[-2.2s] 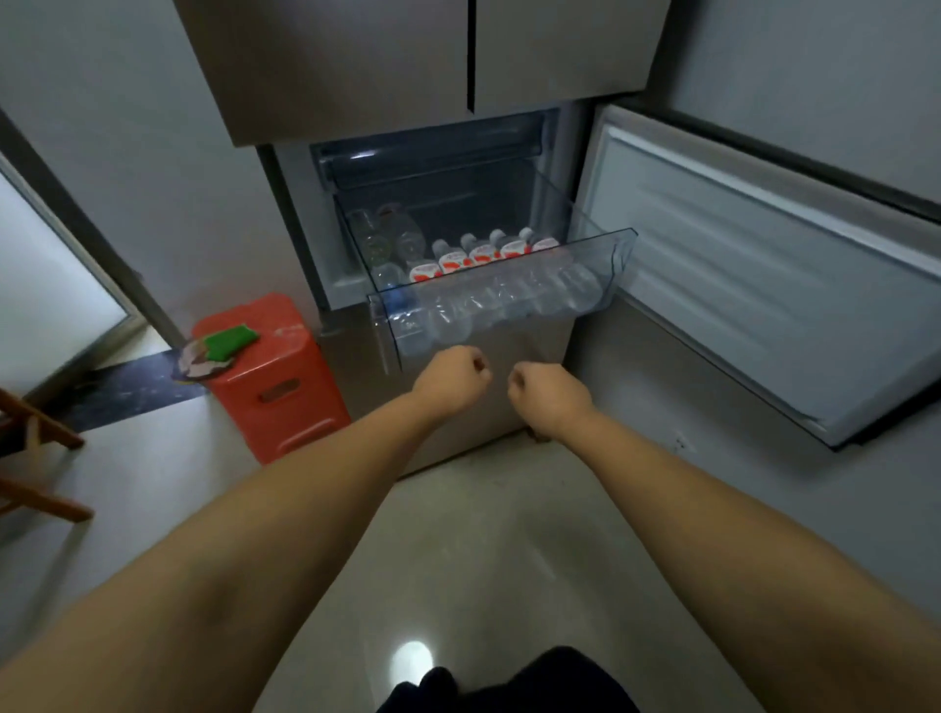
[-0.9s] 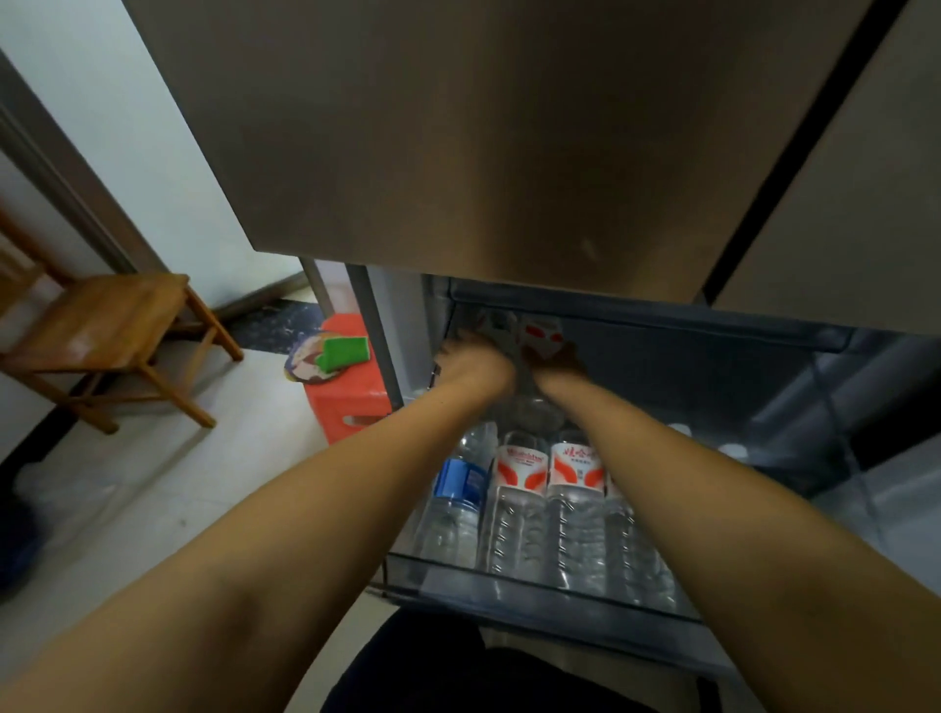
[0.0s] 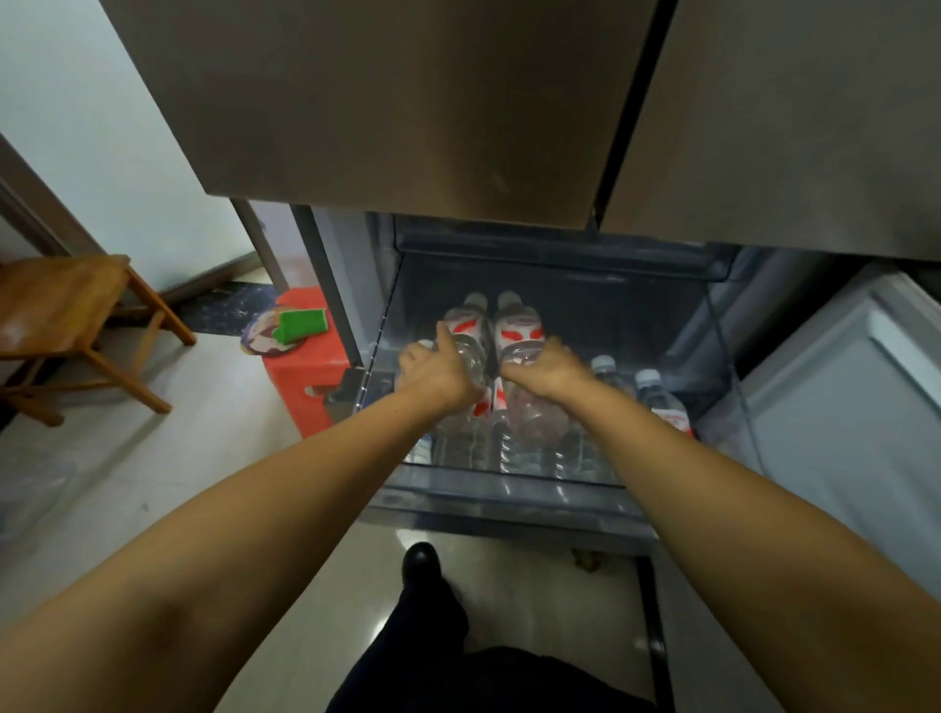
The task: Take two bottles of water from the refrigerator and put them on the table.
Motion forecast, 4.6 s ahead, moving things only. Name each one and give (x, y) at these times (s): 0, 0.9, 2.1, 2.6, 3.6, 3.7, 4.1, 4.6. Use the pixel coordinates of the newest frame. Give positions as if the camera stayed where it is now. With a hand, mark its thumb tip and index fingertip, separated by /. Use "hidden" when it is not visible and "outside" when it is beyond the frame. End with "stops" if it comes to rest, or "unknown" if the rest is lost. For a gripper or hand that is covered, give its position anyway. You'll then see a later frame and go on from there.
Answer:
clear water bottle with red and white label: (465, 357) (451, 379) outside outside hidden hidden hidden hidden
clear water bottle with red and white label: (526, 368) (523, 381) outside hidden hidden hidden hidden hidden
left hand: (487, 388)/(433, 319) (488, 350)/(474, 362) outside/(710, 694) outside unknown
right hand: (496, 368)/(538, 350) (505, 326)/(520, 356) outside unknown

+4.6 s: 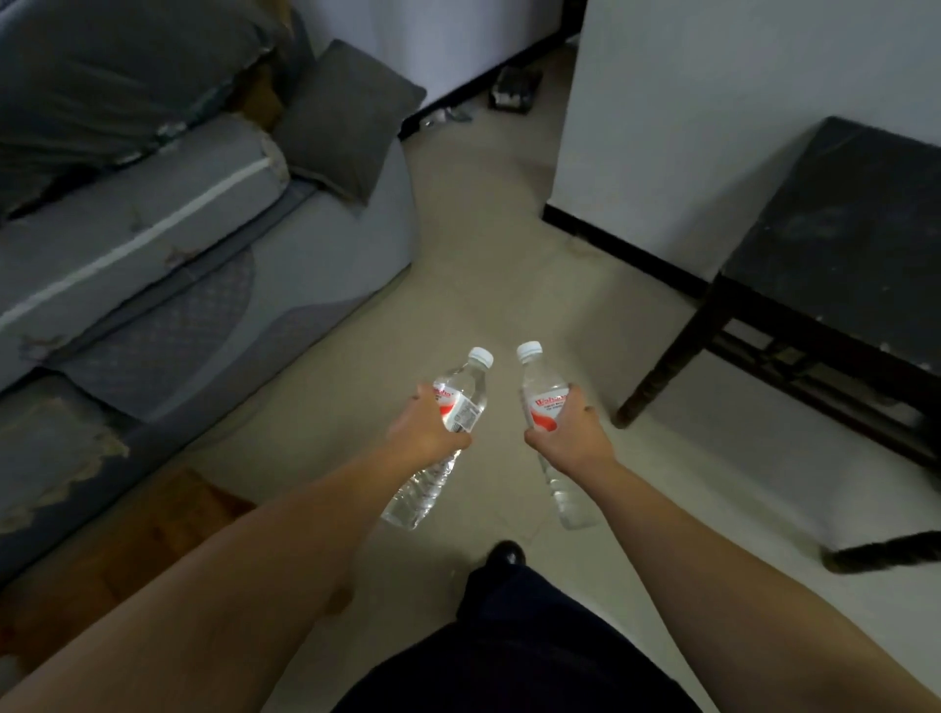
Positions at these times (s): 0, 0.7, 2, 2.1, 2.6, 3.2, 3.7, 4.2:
clear water bottle with red and white label: (443, 437) (524, 295) (747, 174) (766, 183) (918, 214) outside outside outside
clear water bottle with red and white label: (554, 435) (616, 301) (808, 192) (823, 201) outside outside outside outside
left hand: (469, 438)/(435, 395) (551, 274)/(532, 247) (781, 137)/(780, 119) (804, 143)/(803, 128) outside outside outside outside
right hand: (527, 432)/(561, 393) (593, 274)/(632, 261) (803, 142)/(856, 143) (821, 149)/(875, 154) outside outside outside outside

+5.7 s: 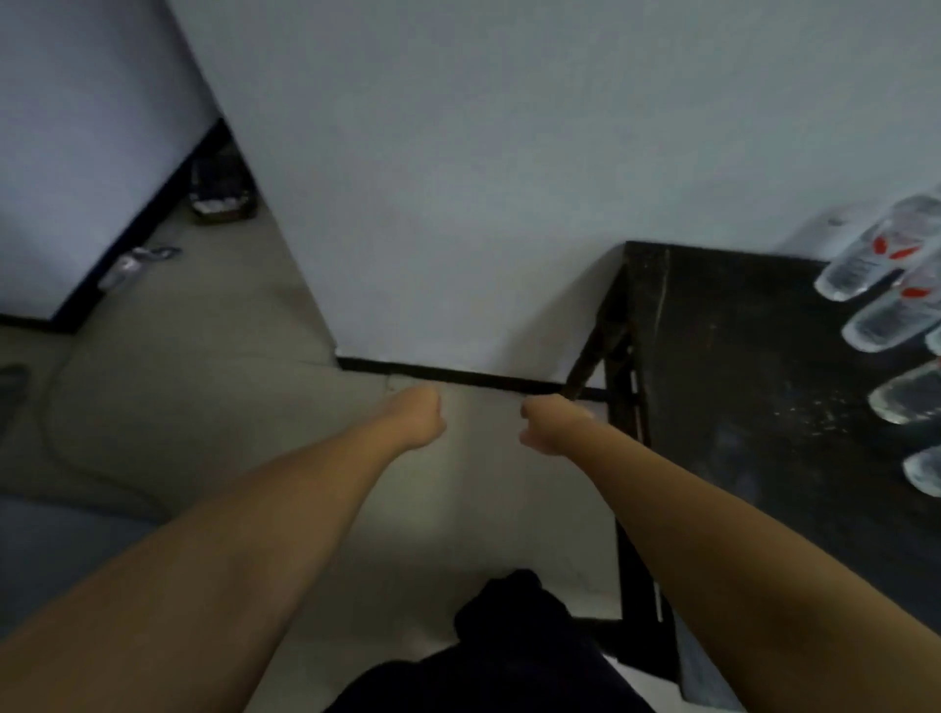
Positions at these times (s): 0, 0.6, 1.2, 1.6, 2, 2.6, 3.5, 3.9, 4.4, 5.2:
left hand: (437, 417)/(436, 414) (117, 652)/(124, 649) outside outside unknown
right hand: (523, 427)/(527, 412) (247, 575)/(251, 553) outside outside outside unknown

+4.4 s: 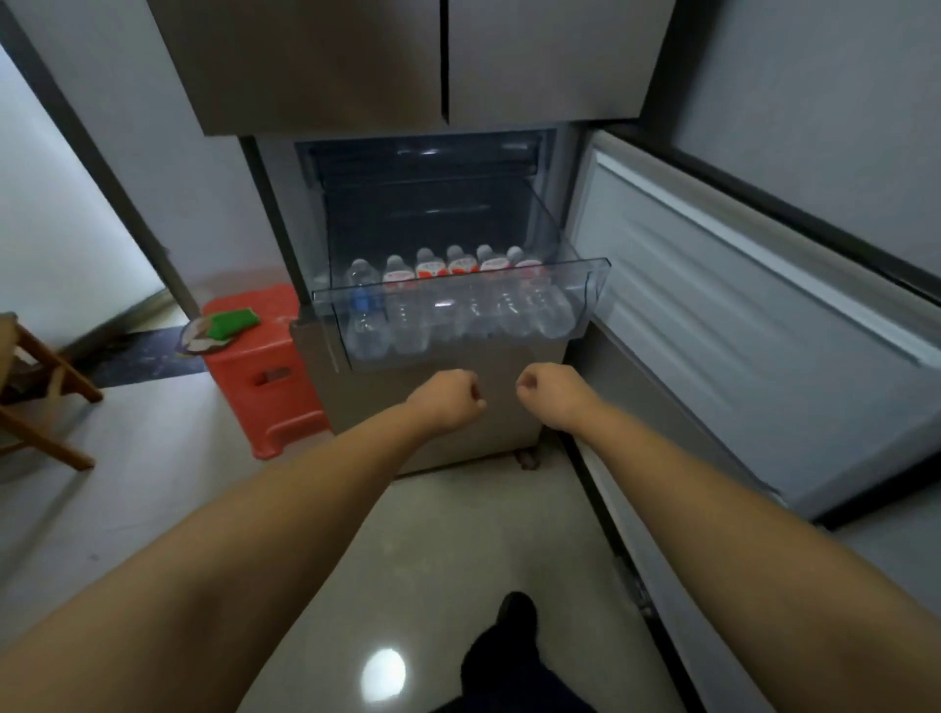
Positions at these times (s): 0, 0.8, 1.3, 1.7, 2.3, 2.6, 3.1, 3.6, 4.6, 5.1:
clear water bottle with red and white label: (503, 291) (503, 291) (503, 291) (503, 294) (495, 267) (496, 273) (475, 253) (463, 234) (533, 344) (568, 452)
clear water bottle with red and white label: (538, 290) (538, 290) (538, 290) (533, 291) (529, 272) (529, 269) (520, 253) (523, 228) (635, 387) (658, 551)
left hand: (482, 399)/(476, 398) (500, 250)/(494, 259) (509, 247)/(501, 260) (519, 249)/(494, 238) (492, 242)/(496, 236) (497, 271)/(497, 268) (466, 223)/(472, 237) (462, 191)/(484, 207) (571, 321)/(567, 326) (604, 470)/(601, 437)
right hand: (520, 385)/(517, 391) (528, 250)/(529, 254) (523, 268)/(532, 275) (521, 286)/(548, 266) (522, 276)/(520, 276) (522, 274)/(517, 270) (518, 238)/(516, 240) (510, 180)/(497, 215) (606, 347)/(623, 361) (628, 503)/(697, 529)

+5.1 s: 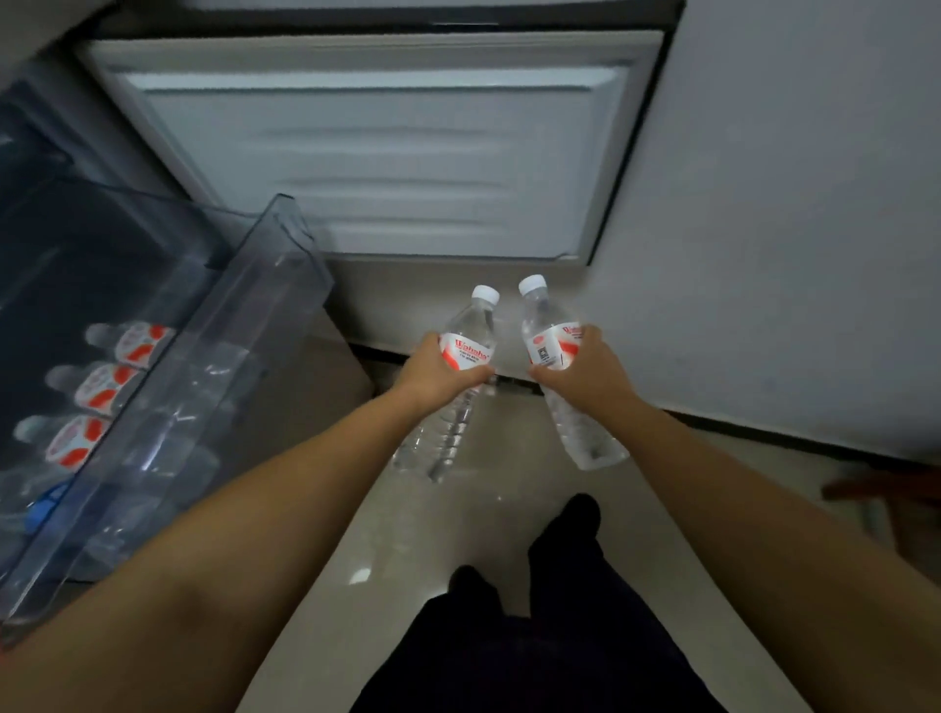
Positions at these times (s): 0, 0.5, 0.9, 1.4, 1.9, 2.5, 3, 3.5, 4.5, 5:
clear water bottle with red and white label: (450, 385) (619, 379) (742, 390) (869, 424) outside outside outside outside hidden hidden
clear water bottle with red and white label: (566, 373) (759, 429) (881, 477) outside outside outside outside outside hidden hidden
left hand: (494, 370)/(458, 348) (675, 383)/(638, 342) (810, 405)/(776, 358) outside/(933, 409) outside outside outside outside unknown
right hand: (528, 370)/(571, 334) (722, 405)/(777, 392) (847, 444)/(916, 448) outside outside outside outside outside unknown

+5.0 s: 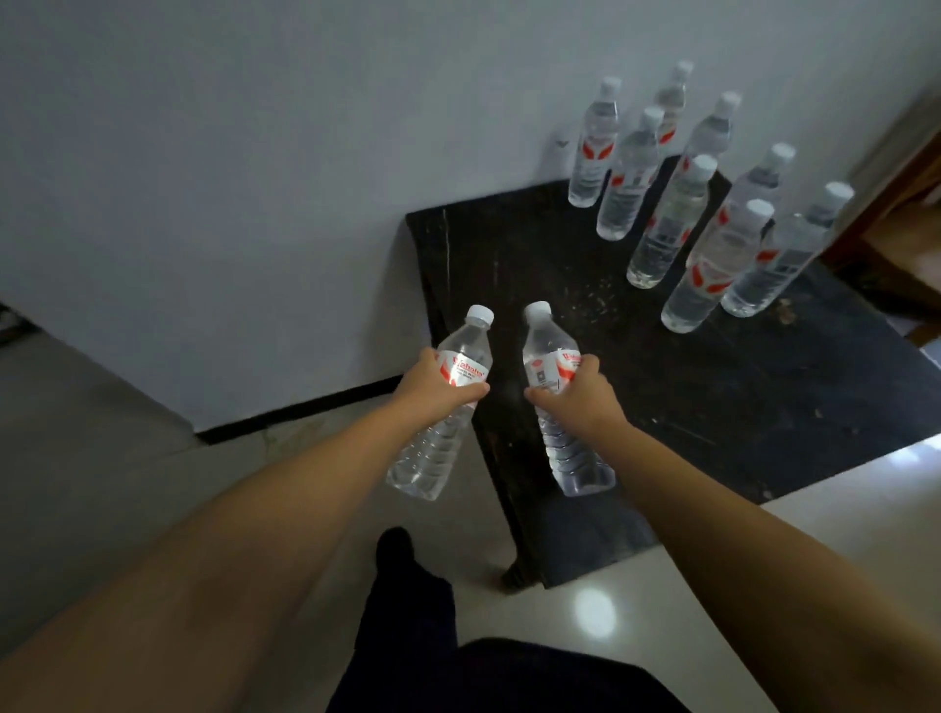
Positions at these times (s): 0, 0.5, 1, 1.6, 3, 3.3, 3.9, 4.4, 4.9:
clear water bottle with red and white label: (444, 403) (408, 277) (490, 201) (522, 168) (528, 169) (528, 169) (528, 169) hidden hidden
clear water bottle with red and white label: (563, 400) (514, 305) (560, 225) (555, 196) (562, 205) (562, 205) (562, 205) hidden hidden
left hand: (489, 387)/(451, 361) (436, 256)/(411, 232) (510, 188)/(490, 164) (538, 160)/(521, 139) (445, 199)/(444, 206) (396, 219)/(396, 229) (303, 321)/(302, 333) (156, 503)/(167, 513) outside
right hand: (526, 390)/(574, 362) (480, 283)/(529, 275) (534, 210)/(580, 200) (533, 188)/(574, 177) (480, 228)/(493, 236) (445, 253)/(457, 254) (358, 312)/(367, 310) (231, 449)/(244, 437) outside

